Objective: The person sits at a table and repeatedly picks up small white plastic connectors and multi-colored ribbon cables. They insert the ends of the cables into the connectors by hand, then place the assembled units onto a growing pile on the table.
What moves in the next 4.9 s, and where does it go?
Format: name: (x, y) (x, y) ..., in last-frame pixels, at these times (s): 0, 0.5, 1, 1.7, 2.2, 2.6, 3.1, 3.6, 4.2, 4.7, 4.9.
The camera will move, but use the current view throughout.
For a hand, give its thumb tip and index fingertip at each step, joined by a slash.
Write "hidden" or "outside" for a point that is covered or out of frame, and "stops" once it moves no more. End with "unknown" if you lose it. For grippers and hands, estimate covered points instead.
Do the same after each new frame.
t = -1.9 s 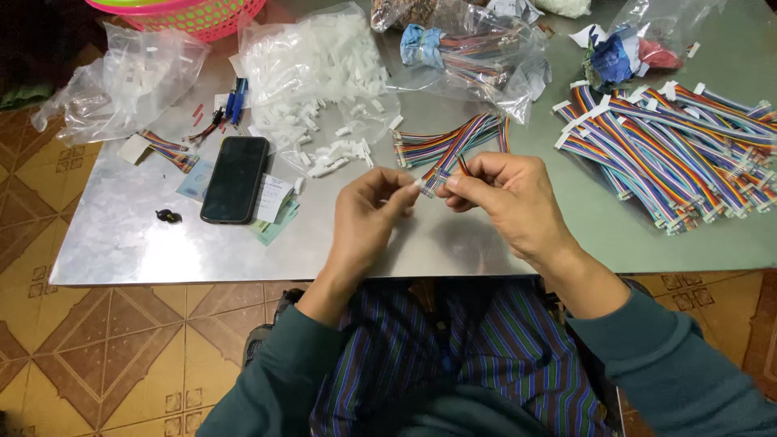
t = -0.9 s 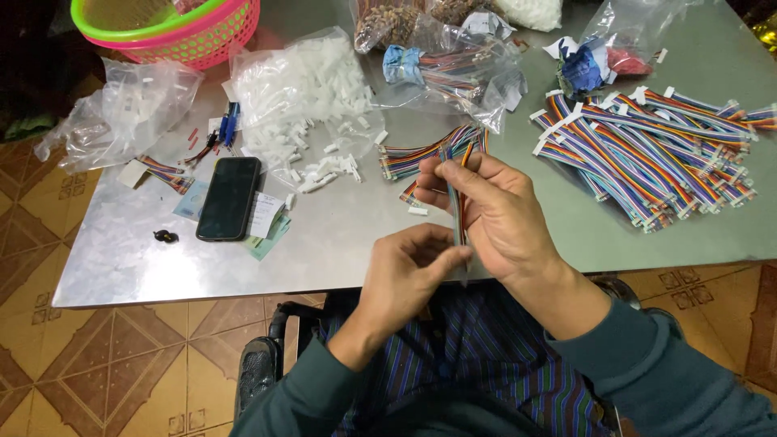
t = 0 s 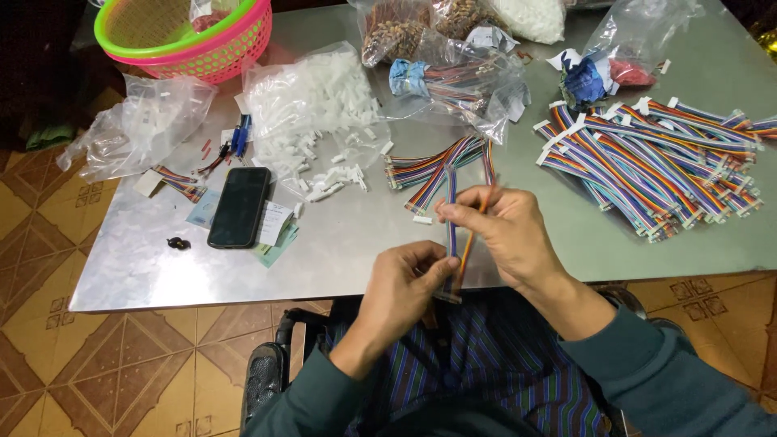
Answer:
rainbow ribbon cable: (456, 237) (471, 270) (477, 271) (462, 220) (460, 206) (458, 209) (452, 211) (454, 218) stops
small white plastic connector: (421, 220) hidden hidden hidden hidden hidden (408, 202) (416, 205) (418, 206) stops
left hand: (463, 264)/(462, 270) (447, 213)/(444, 209) (445, 216)/(442, 219) (433, 201)/(432, 207) (421, 223)/(419, 208) (418, 227)/(417, 222) (412, 207)/(409, 197) (413, 203)/(419, 193) (417, 204)/(421, 194) (423, 219)/(424, 197) (421, 221)/(421, 199)
right hand: (437, 207)/(446, 208) (431, 235)/(439, 237) (439, 238)/(441, 239) (442, 222)/(441, 229) (445, 205)/(447, 212) (441, 212)/(445, 219) (437, 210)/(444, 221) (431, 216)/(435, 224) (432, 215)/(439, 229) (440, 215)/(441, 228) (433, 218)/(433, 225)

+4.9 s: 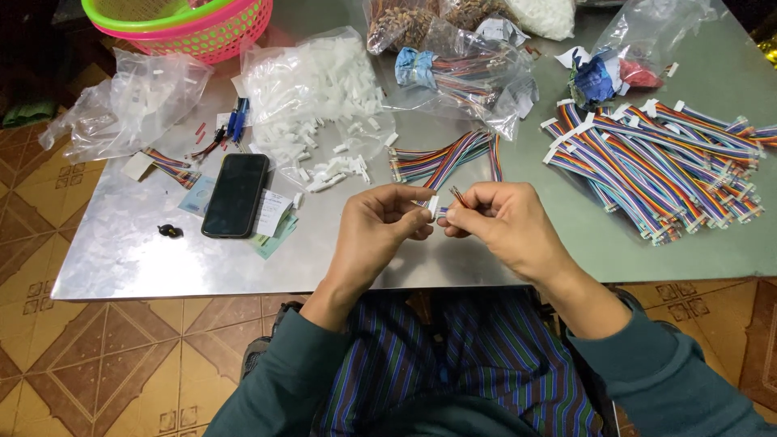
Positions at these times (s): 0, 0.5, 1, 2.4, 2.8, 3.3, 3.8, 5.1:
left hand: (430, 216)/(431, 193) (428, 212)/(429, 192) (429, 208)/(431, 190) (432, 211)/(432, 192) (426, 209)/(429, 190) (425, 209)/(429, 191) (426, 209)/(427, 192) (430, 198)/(434, 209)

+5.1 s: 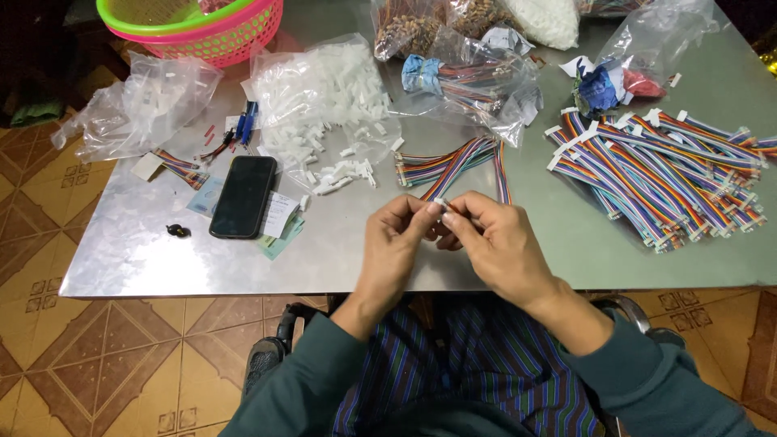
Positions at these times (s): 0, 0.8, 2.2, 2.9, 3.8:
rainbow ribbon cable: (467, 226) (463, 248) (438, 209) (466, 230) (458, 275)
small white plastic connector: (439, 206) (436, 207) (419, 146) (457, 167) (422, 221)
left hand: (436, 203)/(440, 213) (429, 204)/(433, 218) (470, 267)/(458, 276) (484, 293)/(473, 298) (442, 218)/(438, 215)
right hand: (445, 215)/(437, 226) (439, 218)/(434, 221) (455, 217)/(452, 218) (461, 204)/(466, 202) (437, 234)/(438, 236)

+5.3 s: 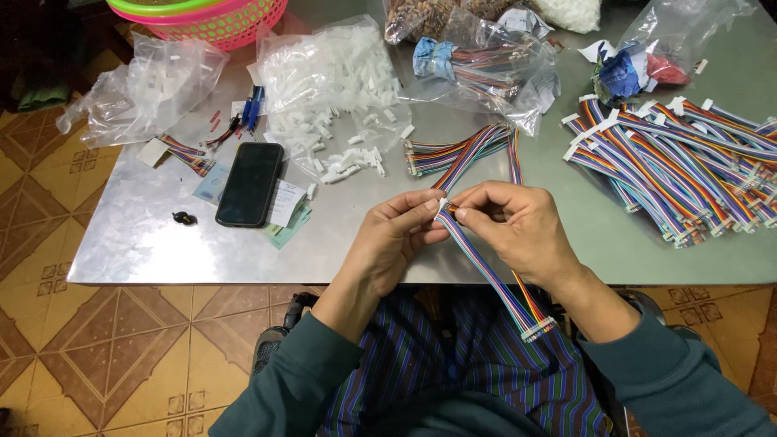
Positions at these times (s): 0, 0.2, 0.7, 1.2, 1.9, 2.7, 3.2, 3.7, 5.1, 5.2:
rainbow ribbon cable: (493, 269) (494, 269) (501, 272) (476, 238) (478, 240) (585, 192) stops
rainbow ribbon cable: (515, 163) (515, 163) (515, 163) (515, 163) (515, 163) (516, 184) (494, 190) (461, 173) (479, 193) (479, 192)
small white plastic connector: (441, 209) (442, 209) (447, 208) (443, 206) (446, 206) (546, 146) stops
left hand: (438, 204)/(443, 196) (438, 203)/(443, 196) (449, 215)/(447, 196) (443, 213)/(441, 196) (450, 215)/(448, 198) (452, 215)/(444, 184) (450, 208)/(447, 188) (467, 237)/(461, 238) (469, 252)/(463, 253) (467, 249)/(463, 250)
right hand: (458, 212)/(457, 217) (458, 212)/(457, 216) (465, 213)/(464, 218) (464, 210)/(451, 215) (459, 208)/(451, 218) (509, 202)/(526, 176) (476, 207)/(486, 216) (458, 234)/(459, 226) (460, 229)/(464, 230) (456, 228)/(461, 230)

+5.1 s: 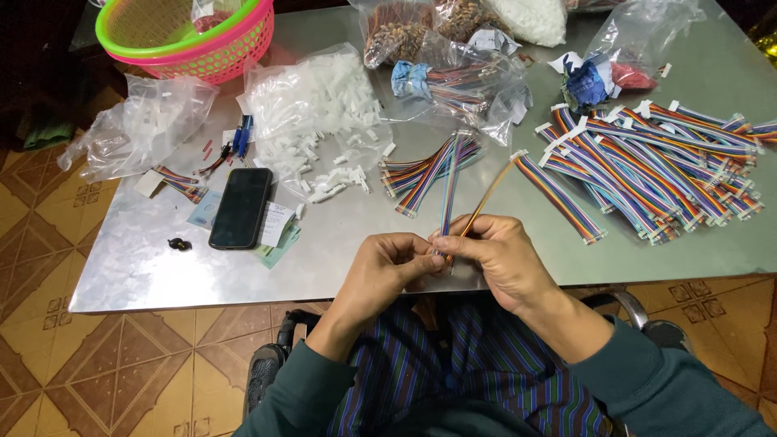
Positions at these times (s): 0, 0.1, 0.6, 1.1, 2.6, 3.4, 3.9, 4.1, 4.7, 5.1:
rainbow ribbon cable: (453, 204) (453, 203) (453, 204) (470, 209) (470, 279) (456, 233) (460, 238) (461, 240) (466, 240) (460, 231)
left hand: (446, 261)/(441, 262) (444, 258)/(441, 259) (441, 253)/(439, 257) (454, 261)/(451, 265) (443, 232)/(437, 233) (432, 222)/(429, 227) (329, 210)/(322, 201) (328, 210)/(321, 206) (318, 213)/(309, 201) (393, 219)/(398, 207)
right hand: (436, 239)/(441, 239) (432, 238)/(438, 240) (431, 240)/(440, 242) (452, 213)/(461, 218) (435, 252)/(442, 254) (433, 229)/(432, 234) (436, 230)/(438, 236) (437, 231)/(441, 237) (437, 224)/(441, 230) (432, 223)/(436, 230)

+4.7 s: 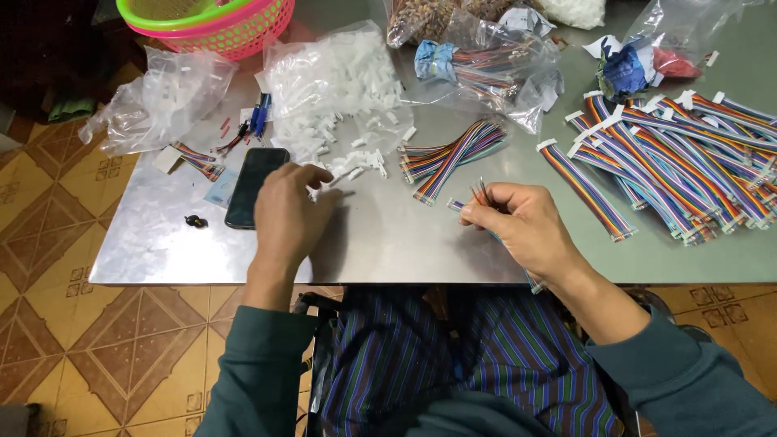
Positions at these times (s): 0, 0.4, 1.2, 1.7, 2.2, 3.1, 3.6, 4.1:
rainbow ribbon cable: (492, 231) (486, 221) (488, 212) (484, 216) (486, 220) (491, 221) (490, 219) (487, 228)
small white plastic connector: hidden hidden (438, 196) (443, 200) stops
left hand: (336, 196)/(327, 183) (413, 205)/(419, 193) (432, 193)/(439, 189) (435, 196)/(442, 186) (438, 197)/(443, 187) (445, 218)/(448, 195) (441, 215)/(445, 196) (440, 212)/(444, 192)

